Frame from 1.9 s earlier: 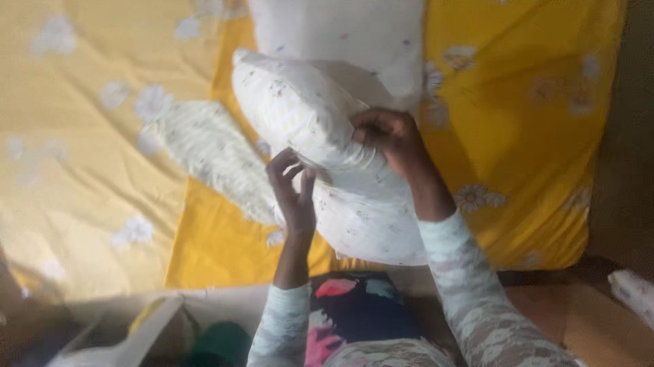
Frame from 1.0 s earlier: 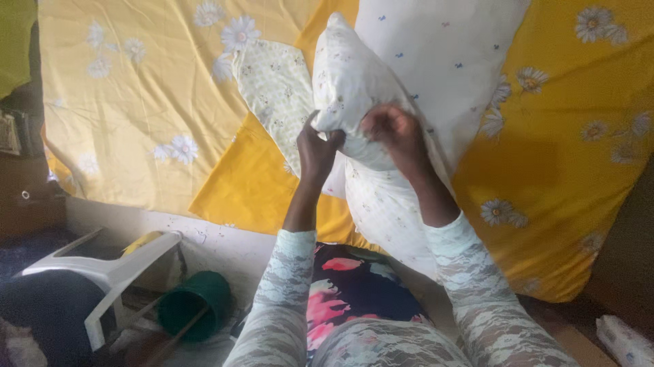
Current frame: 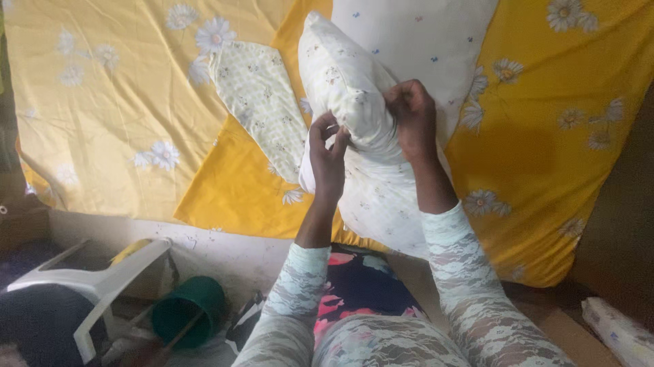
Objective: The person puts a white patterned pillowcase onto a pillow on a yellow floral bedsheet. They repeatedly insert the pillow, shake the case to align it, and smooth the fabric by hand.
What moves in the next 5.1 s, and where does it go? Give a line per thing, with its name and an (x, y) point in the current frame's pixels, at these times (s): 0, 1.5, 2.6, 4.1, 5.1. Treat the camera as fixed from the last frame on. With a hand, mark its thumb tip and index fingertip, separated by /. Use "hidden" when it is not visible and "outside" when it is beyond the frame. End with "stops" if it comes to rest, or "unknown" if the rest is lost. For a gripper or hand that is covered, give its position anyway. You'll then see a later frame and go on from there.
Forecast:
pillow in white patterned pillowcase: (368, 138) (381, 150) (370, 153) (359, 150) (406, 129)
left hand: (346, 132)/(331, 116) (372, 158)/(369, 155) (324, 129)/(339, 123) (279, 70)/(270, 57) (365, 86)/(351, 60)
right hand: (387, 92)/(390, 94) (380, 94)/(385, 96) (383, 89)/(392, 90) (380, 116)/(380, 125) (441, 74)/(472, 44)

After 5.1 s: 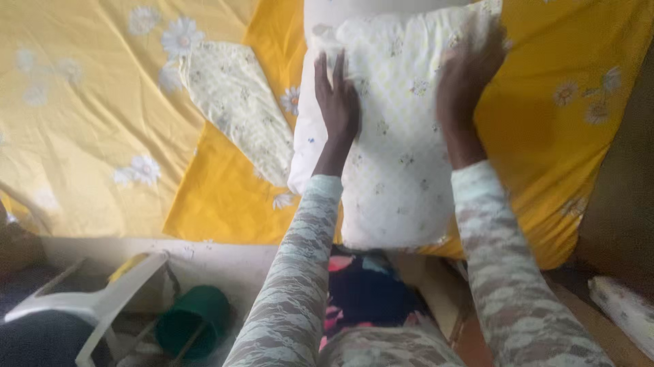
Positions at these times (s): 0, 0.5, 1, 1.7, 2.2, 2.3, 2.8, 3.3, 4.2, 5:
pillow in white patterned pillowcase: (399, 127) (396, 149) (401, 115) (412, 80) (412, 85) (410, 85) (410, 99) (403, 100) (400, 136) (415, 166)
left hand: (353, 84)/(335, 55) (383, 78)/(339, 46) (363, 89)/(316, 50) (412, 136)/(396, 92) (389, 145)/(379, 120) (397, 139)/(388, 111) (402, 147)/(387, 113) (400, 142)/(389, 107) (339, 251)/(320, 226) (358, 247)/(353, 244)
right hand: (435, 66)/(469, 32) (412, 83)/(456, 59) (461, 77)/(489, 47) (435, 92)/(467, 58) (326, 62)/(325, 60) (321, 82)/(315, 79) (470, 70)/(498, 45) (395, 140)/(435, 116) (405, 263)/(412, 245) (443, 277)/(446, 270)

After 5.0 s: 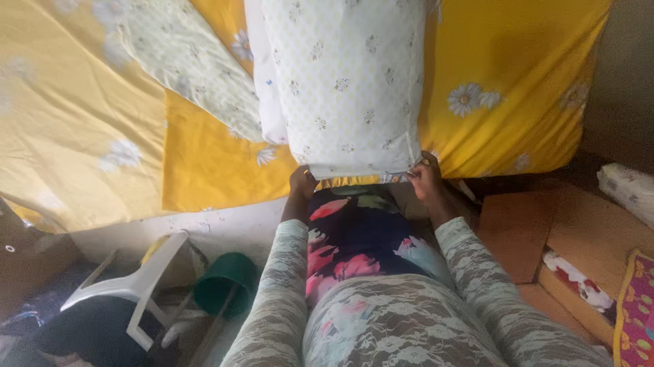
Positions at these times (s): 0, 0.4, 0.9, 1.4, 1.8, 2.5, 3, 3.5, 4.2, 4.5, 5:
pillow in white patterned pillowcase: (349, 61) (352, 73) (349, 75) (349, 74) (346, 72) (382, 78) (388, 71) (341, 31) outside outside outside
left hand: (316, 164)/(313, 162) (361, 196)/(367, 189) (391, 186)/(396, 183) (388, 183)/(395, 173) (387, 183)/(398, 177) (329, 173)/(339, 167) (317, 171)/(317, 172) (300, 93)/(273, 74) (367, 56)/(352, 38) outside outside
right hand: (406, 171)/(408, 163) (407, 176)/(404, 169) (414, 167)/(410, 165) (426, 167)/(436, 164) (420, 170)/(425, 173) (406, 170)/(405, 174) (416, 168)/(420, 172) (394, 124)/(415, 86) (467, 70)/(480, 45) (492, 13)/outside outside

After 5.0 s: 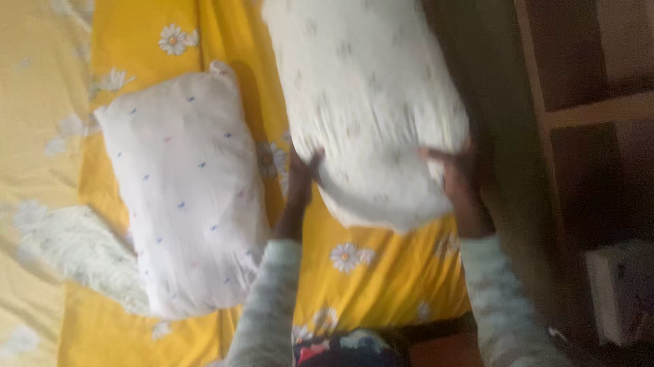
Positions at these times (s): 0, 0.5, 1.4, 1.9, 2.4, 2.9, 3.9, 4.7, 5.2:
pillow in white patterned pillowcase: (368, 92) (353, 10) outside (381, 43) (381, 43) (381, 43) hidden hidden hidden
empty white patterned pillowcase: (82, 255) (82, 255) (82, 255) (82, 255) (82, 255) (82, 255) (165, 256) outside (246, 285)
left hand: (322, 150)/(305, 135) (345, 169)/(327, 163) (341, 163)/(330, 157) (350, 167)/(344, 159) (295, 307)/(294, 309) (218, 283)/(212, 286) (236, 256)/(237, 254) (259, 317)/(269, 296) (262, 289)/(277, 277)
right hand: (421, 154)/(467, 137) outside (338, 98)/(329, 71) (374, 234)/(371, 205) (376, 295)/(377, 276) (336, 284)/(339, 270) (285, 306)/(288, 297) (249, 321)/(231, 316) (319, 310)/(314, 297)

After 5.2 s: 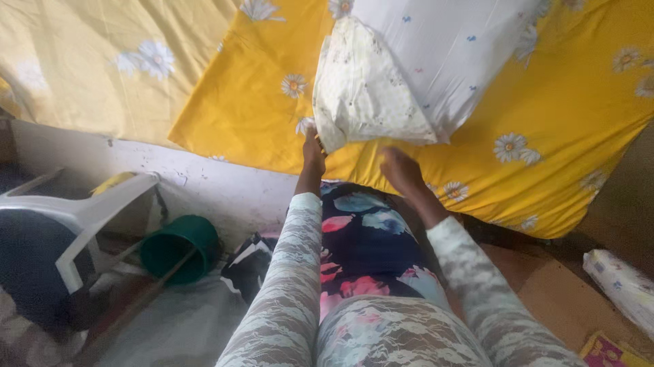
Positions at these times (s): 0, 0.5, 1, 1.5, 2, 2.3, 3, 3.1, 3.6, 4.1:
empty white patterned pillowcase: (363, 92) (353, 81) (352, 90) (426, 132) (430, 116) (433, 124) (456, 124) (454, 120) (375, 142) (334, 131)
left hand: (310, 126)/(323, 125) (323, 123)/(322, 115) (354, 104)/(356, 114) (327, 132)/(337, 127) (373, 146)/(377, 145) (356, 145)/(363, 140) (382, 162)/(390, 156) (396, 148)/(417, 149) (302, 91)/(334, 71) (247, 77)/(288, 48)
right hand: (383, 164)/(381, 151) (355, 114)/(350, 105) (386, 137)/(386, 131) (542, 112)/(554, 112) (413, 143)/(408, 141) (472, 139)/(466, 131) (460, 157)/(444, 143) (428, 177)/(415, 168) (360, 254)/(360, 256) (363, 230)/(358, 221)

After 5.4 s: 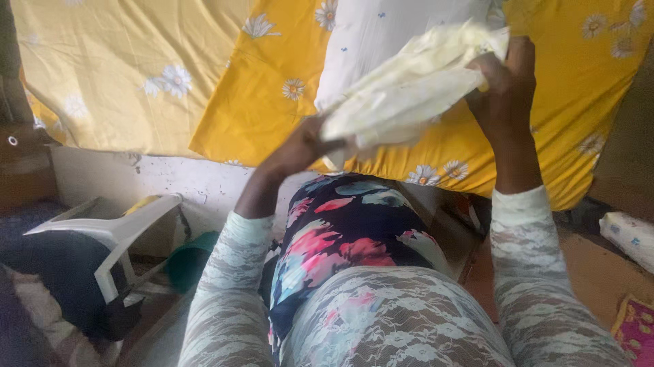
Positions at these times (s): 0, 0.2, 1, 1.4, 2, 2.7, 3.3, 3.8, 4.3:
empty white patterned pillowcase: (409, 90) (418, 98) (424, 112) (419, 124) (400, 114) (348, 138) (424, 128) (377, 139) (424, 123)
left hand: (351, 147)/(351, 131) (349, 137)/(350, 99) (329, 64)/(339, 64) (333, 119)/(343, 111) (305, 89)/(319, 94) (267, 87)/(282, 72) (341, 191)/(361, 156) (279, 105)/(307, 91) (303, 124)/(319, 113)
right hand: (462, 79)/(480, 54) (507, 76)/(510, 66) (502, 84)/(487, 87) (527, 49)/(511, 36) (467, 103)/(442, 95) (413, 140)/(396, 138) (526, 64)/(489, 46) (445, 160)/(423, 135) (512, 106)/(481, 93)

